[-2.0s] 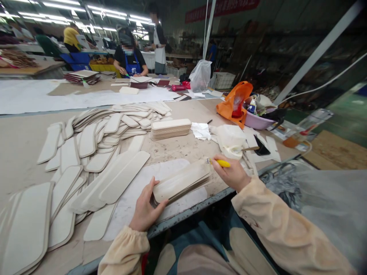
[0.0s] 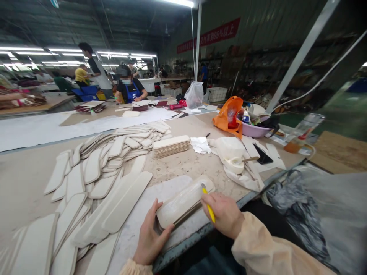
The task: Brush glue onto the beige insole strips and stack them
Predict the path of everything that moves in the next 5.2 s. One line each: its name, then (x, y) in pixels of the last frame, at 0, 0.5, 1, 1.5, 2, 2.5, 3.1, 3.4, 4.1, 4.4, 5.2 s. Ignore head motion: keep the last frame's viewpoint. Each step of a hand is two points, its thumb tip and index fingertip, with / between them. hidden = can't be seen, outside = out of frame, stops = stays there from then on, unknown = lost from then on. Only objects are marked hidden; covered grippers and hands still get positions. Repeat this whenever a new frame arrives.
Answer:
yellow-handled glue brush: (208, 205) (182, 234) (197, 200) (196, 195) (207, 189) (217, 186) (202, 212) (201, 206) (216, 206) (229, 196) (227, 194)
left hand: (168, 224)/(156, 202) (169, 226)/(156, 201) (171, 226)/(156, 201) (171, 227)/(156, 201) (170, 225)/(156, 201) (170, 225)/(157, 201) (169, 225)/(157, 202) (169, 225)/(158, 202) (163, 227)/(155, 206) (132, 212)/(126, 204) (128, 213)/(130, 216)
right hand: (203, 205)/(202, 207) (174, 233)/(173, 238) (190, 198)/(194, 207) (191, 194)/(193, 201) (201, 186)/(202, 191) (212, 184)/(212, 191) (198, 213)/(197, 212) (199, 210)/(199, 209) (212, 211)/(207, 206) (224, 197)/(221, 193) (224, 197)/(221, 193)

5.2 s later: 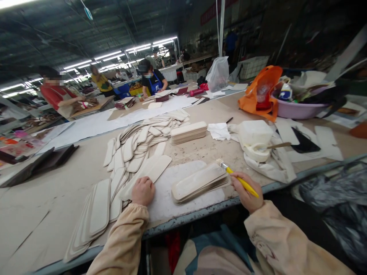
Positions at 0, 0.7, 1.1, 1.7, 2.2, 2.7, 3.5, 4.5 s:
yellow-handled glue brush: (237, 178) (235, 187) (232, 166) (220, 157) (219, 158) (219, 159) (217, 172) (232, 169)
thin beige insole strip: (153, 173) (209, 226) (198, 191) (196, 179) (195, 179) (194, 179) (194, 180) (206, 166)
beige insole base strip: (199, 181) (199, 181) (199, 181) hidden hidden hidden hidden (206, 167)
left hand: (151, 184)/(153, 186) (191, 236)/(185, 240) (181, 208)/(182, 205) (179, 188)/(172, 179) (178, 187)/(173, 181) (178, 189)/(173, 184) (181, 188)/(173, 186) (189, 148)/(185, 144)
right hand: (234, 180)/(231, 176) (229, 194)/(234, 187) (222, 172)/(229, 168) (214, 163)/(215, 158) (214, 163)/(215, 159) (214, 164)/(214, 160) (210, 180)/(212, 175) (222, 176)/(228, 171)

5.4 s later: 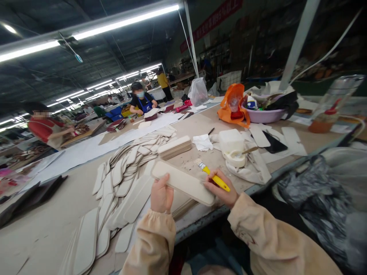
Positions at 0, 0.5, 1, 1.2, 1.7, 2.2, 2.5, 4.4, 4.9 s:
yellow-handled glue brush: (213, 176) (211, 177) (210, 179) (208, 180) (207, 182) (208, 181) (207, 182) (219, 179) (218, 177)
thin beige insole strip: (183, 182) (175, 181) (172, 184) (169, 186) (168, 186) (170, 186) (170, 188) (80, 242) (87, 233)
beige insole base strip: (183, 183) (175, 182) (172, 185) (169, 187) (168, 187) (170, 188) (170, 189) (80, 245) (87, 234)
left hand: (169, 174)/(165, 166) (160, 175)/(155, 167) (158, 176)/(153, 169) (156, 176)/(152, 170) (156, 178)/(151, 171) (157, 178)/(153, 172) (156, 179)/(152, 173) (78, 225)/(77, 228) (166, 224)/(156, 203)
right hand: (206, 184)/(210, 179) (203, 186)/(208, 180) (201, 188)/(208, 181) (199, 189)/(207, 182) (198, 191)/(207, 183) (199, 191)/(207, 183) (199, 193)/(207, 184) (209, 181)/(217, 177) (216, 176)/(215, 175)

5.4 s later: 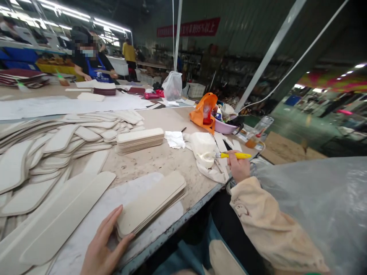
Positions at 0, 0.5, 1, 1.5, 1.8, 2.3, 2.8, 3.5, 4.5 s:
yellow-handled glue brush: (232, 155) (220, 153) (229, 156) (226, 155) (228, 159) (191, 183) (144, 207) (188, 176) (166, 197)
left hand: (130, 233)/(122, 208) (129, 233)/(122, 208) (129, 233)/(123, 208) (130, 234)/(123, 209) (130, 233)/(122, 209) (131, 235)/(111, 207) (131, 235)/(111, 206) (130, 233)/(111, 206) (130, 234)/(113, 206)
right hand: (230, 151)/(226, 155) (217, 149)/(216, 156) (226, 152)/(225, 160) (226, 147)/(224, 154) (228, 152)/(228, 157) (188, 180)/(189, 183) (140, 205)/(144, 208) (182, 173)/(184, 176) (161, 194)/(164, 199)

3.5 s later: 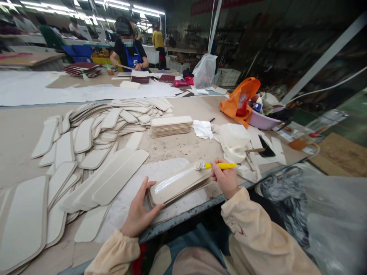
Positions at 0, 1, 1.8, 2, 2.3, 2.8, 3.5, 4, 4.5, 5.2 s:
yellow-handled glue brush: (217, 166) (194, 181) (221, 169) (205, 184) (195, 195) (183, 204) (213, 184) (203, 200) (221, 183) (237, 186)
left hand: (160, 202)/(147, 177) (160, 203)/(149, 178) (160, 202)/(150, 178) (160, 202)/(150, 179) (160, 202)/(150, 178) (160, 203)/(150, 179) (160, 203)/(149, 178) (160, 202)/(150, 178) (159, 202)/(151, 179) (125, 184)/(116, 179)
right hand: (211, 162)/(212, 166) (190, 177)/(192, 182) (216, 168)/(215, 169) (199, 183)/(198, 183) (190, 197)/(189, 195) (177, 207)/(176, 206) (207, 183)/(207, 183) (198, 201)/(197, 199) (216, 184)/(215, 184) (230, 183)/(228, 180)

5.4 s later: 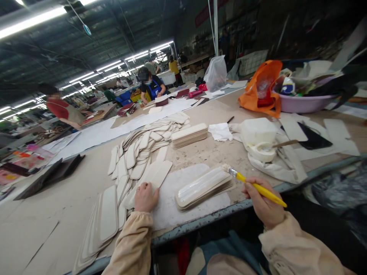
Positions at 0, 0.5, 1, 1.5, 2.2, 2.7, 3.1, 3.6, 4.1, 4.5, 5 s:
yellow-handled glue brush: (254, 186) (257, 179) (250, 178) (234, 162) (228, 163) (229, 164) (230, 166) (234, 164) (232, 171) (245, 169) (242, 170)
thin beige insole strip: (156, 178) (151, 167) (215, 221) (202, 183) (201, 184) (200, 185) (201, 185) (199, 181) (196, 177) (199, 167) (198, 168)
beige insole base strip: (204, 186) (204, 186) (204, 186) (204, 186) (204, 186) (204, 186) (200, 186) (198, 183) (195, 178) (198, 168) (197, 170)
left hand: (156, 188)/(152, 187) (145, 185)/(146, 184) (202, 222)/(204, 226) (181, 193)/(178, 186) (182, 190)/(178, 186) (181, 190)/(178, 189) (181, 190)/(178, 189) (179, 185)/(176, 184) (179, 159)/(173, 150) (168, 153)/(168, 150) (179, 161)/(176, 153)
right hand: (247, 184)/(246, 181) (250, 180)/(247, 176) (239, 184)/(246, 179) (224, 166)/(230, 162) (220, 167)/(224, 164) (222, 169)/(224, 165) (223, 171)/(225, 168) (225, 171)/(230, 167) (222, 181)/(229, 176) (233, 175)/(241, 173) (232, 176)/(240, 173)

